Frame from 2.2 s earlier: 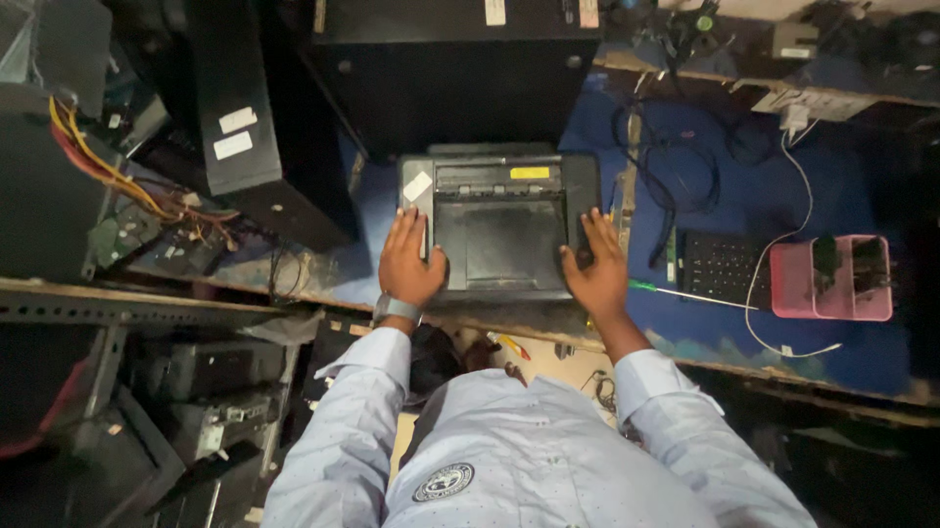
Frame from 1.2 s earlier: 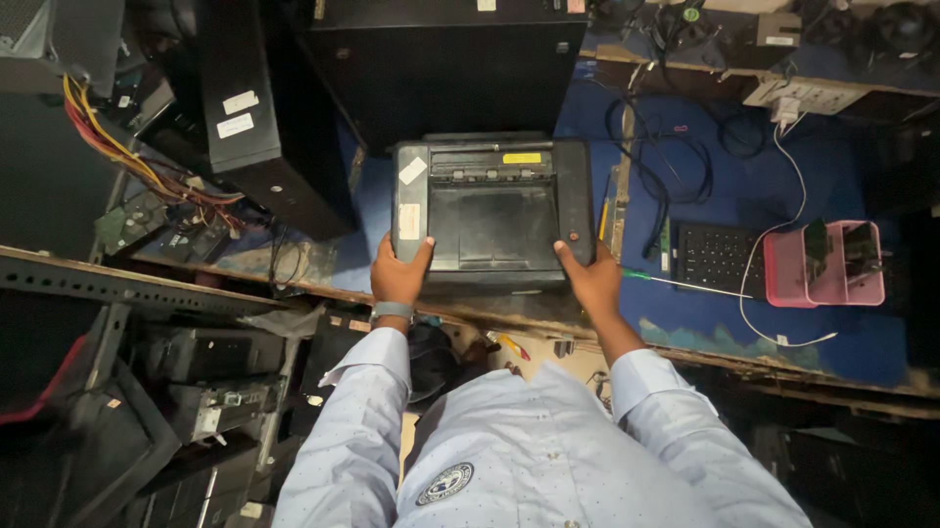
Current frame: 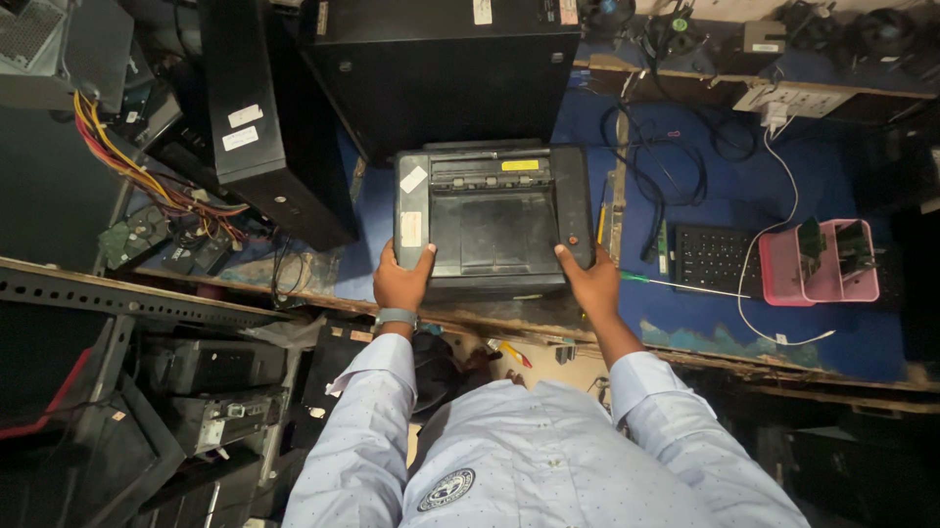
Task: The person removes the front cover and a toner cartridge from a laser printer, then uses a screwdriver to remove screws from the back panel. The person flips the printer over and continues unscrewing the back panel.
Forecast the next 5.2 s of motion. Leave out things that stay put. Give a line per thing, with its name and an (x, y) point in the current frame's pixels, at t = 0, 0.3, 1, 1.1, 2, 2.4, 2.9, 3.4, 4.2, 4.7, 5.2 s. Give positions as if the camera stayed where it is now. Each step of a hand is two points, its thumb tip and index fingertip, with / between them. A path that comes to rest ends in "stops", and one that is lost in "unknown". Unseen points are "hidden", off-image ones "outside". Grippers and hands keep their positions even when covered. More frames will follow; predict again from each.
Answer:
left hand: (432, 246)/(401, 235) (433, 246)/(401, 235) (432, 245)/(400, 235) (431, 244)/(402, 234) (423, 280)/(409, 269) (421, 278)/(398, 276) (419, 278)/(396, 281) (419, 281)/(403, 282) (436, 352)/(436, 351) (443, 347)/(435, 330) (460, 297)/(459, 259)
right hand: (560, 249)/(578, 243) (560, 249)/(578, 242) (559, 249)/(579, 244) (560, 248)/(579, 242) (575, 280)/(582, 269) (578, 280)/(595, 274) (579, 279)/(599, 275) (580, 291)/(598, 286) (581, 352)/(583, 348) (502, 303)/(501, 302) (497, 278)/(488, 276)

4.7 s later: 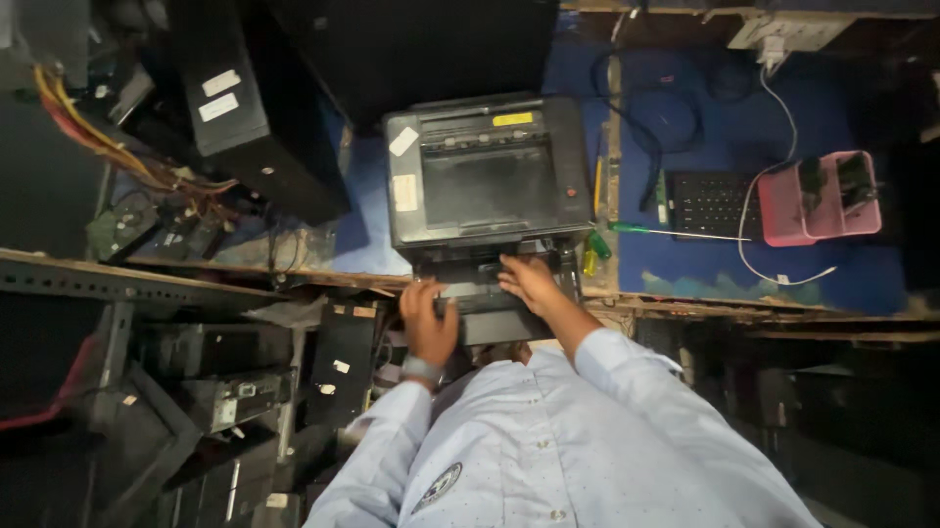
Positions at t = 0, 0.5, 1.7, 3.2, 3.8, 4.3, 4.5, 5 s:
black toner cartridge: hidden hidden (509, 293) (706, 205) (702, 157) (686, 156) stops
left hand: (452, 301)/(443, 285) (465, 249)/(461, 210) (465, 245)/(458, 207) (472, 327)/(484, 328) (475, 330)/(481, 330) (446, 336)/(416, 329) (449, 340)/(452, 341) (454, 340)/(463, 344)
right hand: (507, 256)/(505, 256) (500, 232)/(491, 231) (542, 351)/(541, 338) (760, 228)/(749, 214) (720, 173)/(703, 173) (603, 272)/(603, 268) (506, 328)/(514, 271) (494, 317)/(498, 268)

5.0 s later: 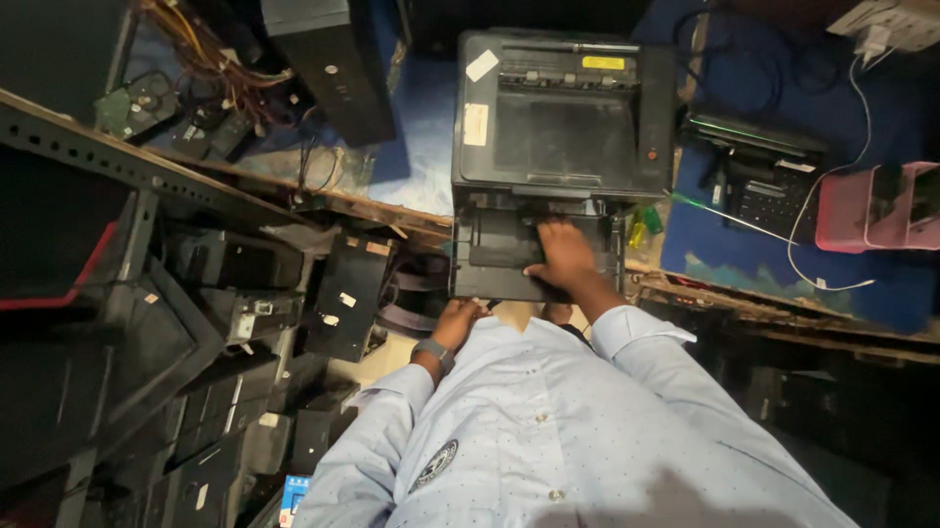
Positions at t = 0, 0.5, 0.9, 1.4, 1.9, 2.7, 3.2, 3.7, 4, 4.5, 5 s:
black laser printer: (562, 129) (555, 125) (565, 119) (560, 117) (573, 121) (578, 112) (572, 114) (565, 118) stops
left hand: (481, 291)/(488, 297) (496, 279)/(506, 303) (495, 281)/(511, 296) (487, 285)/(496, 300) (491, 210)/(494, 220) (549, 193)/(566, 154) (565, 191)/(585, 149) (530, 252)/(545, 224) (512, 237)/(526, 197) (513, 236)/(525, 201) (517, 233)/(533, 202)
right hand: (526, 276)/(540, 226) (541, 228)/(531, 215) (542, 228)/(541, 220) (540, 234)/(545, 221) (641, 235)/(668, 215) (579, 221)/(578, 227) (566, 197)/(553, 202) (565, 198)/(554, 200) (563, 198)/(555, 201) (566, 204)/(568, 218) (562, 204)/(564, 200)

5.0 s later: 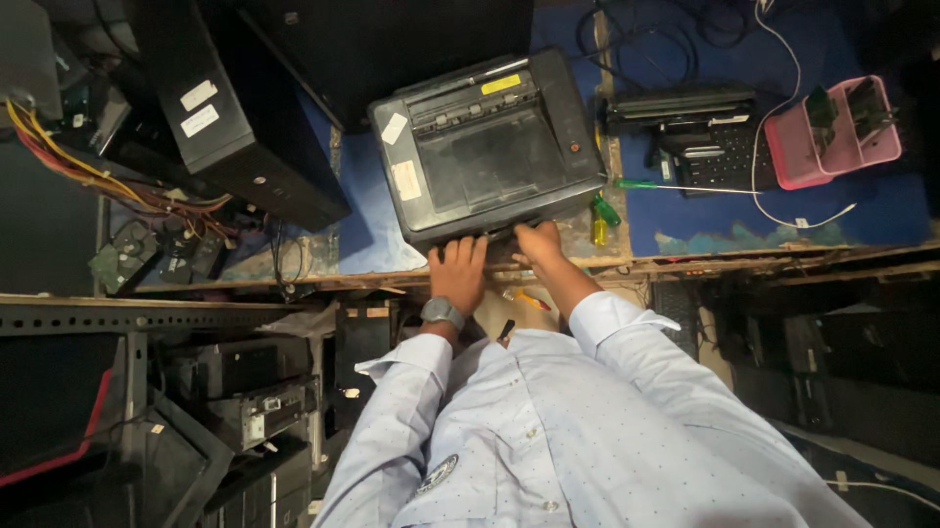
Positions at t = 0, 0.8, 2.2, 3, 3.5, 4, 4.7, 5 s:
black laser printer: (486, 151) (484, 149) (484, 154) (497, 147) (505, 156) stops
left hand: (476, 269)/(481, 237) (478, 250)/(480, 236) (491, 310)/(496, 284) (511, 279)/(518, 282) (520, 264)/(528, 273) (501, 265)/(512, 268) (506, 260)/(491, 251) (511, 247)/(508, 232)
right hand: (516, 227)/(519, 223) (568, 203)/(571, 198) (571, 261)/(586, 248) (575, 283)/(572, 276) (538, 255)/(530, 246) (530, 245)/(517, 239) (530, 237)/(522, 228) (535, 242)/(529, 232)

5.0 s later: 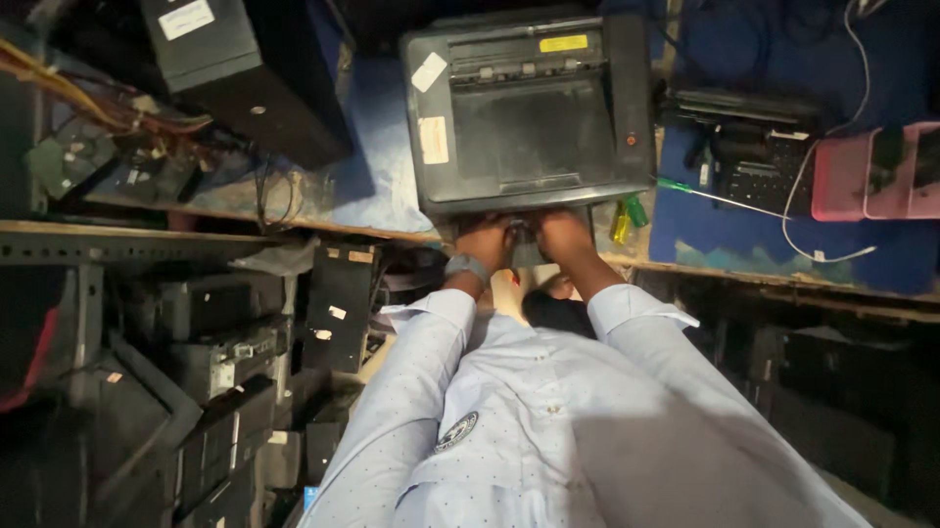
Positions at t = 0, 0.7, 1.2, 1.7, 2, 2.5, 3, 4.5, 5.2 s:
left hand: (513, 232)/(513, 215) (510, 256)/(512, 247) (514, 255)/(514, 249) (512, 257)/(509, 253) (511, 259)/(512, 252) (507, 270)/(507, 245) (516, 265)/(513, 243) (511, 257)/(511, 241) (514, 253)/(510, 246)
right hand: (538, 228)/(533, 215) (527, 252)/(524, 244) (528, 257)/(527, 247) (528, 257)/(527, 247) (527, 258)/(526, 248) (540, 259)/(545, 240) (530, 258)/(535, 244) stops

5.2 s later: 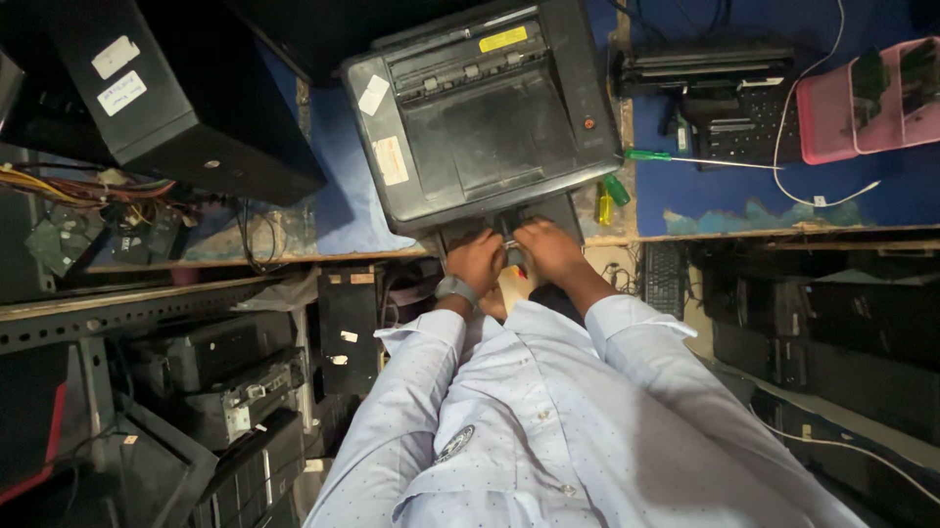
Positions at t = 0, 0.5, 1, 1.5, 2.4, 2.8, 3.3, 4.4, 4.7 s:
left hand: (502, 253)/(497, 247) (505, 252)/(501, 237) (501, 250)/(500, 236) (501, 242)/(499, 230) (472, 283)/(483, 258) (444, 252)/(447, 243) (404, 234)/(372, 215) (407, 225)/(387, 224) (407, 225)/(382, 229)
right hand: (524, 249)/(518, 239) (522, 244)/(520, 233) (518, 243)/(520, 230) (516, 238)/(523, 226) (561, 236)/(583, 231) (563, 220)/(557, 214) (552, 233)/(563, 206) (595, 172)/(611, 156) (593, 172)/(612, 160)

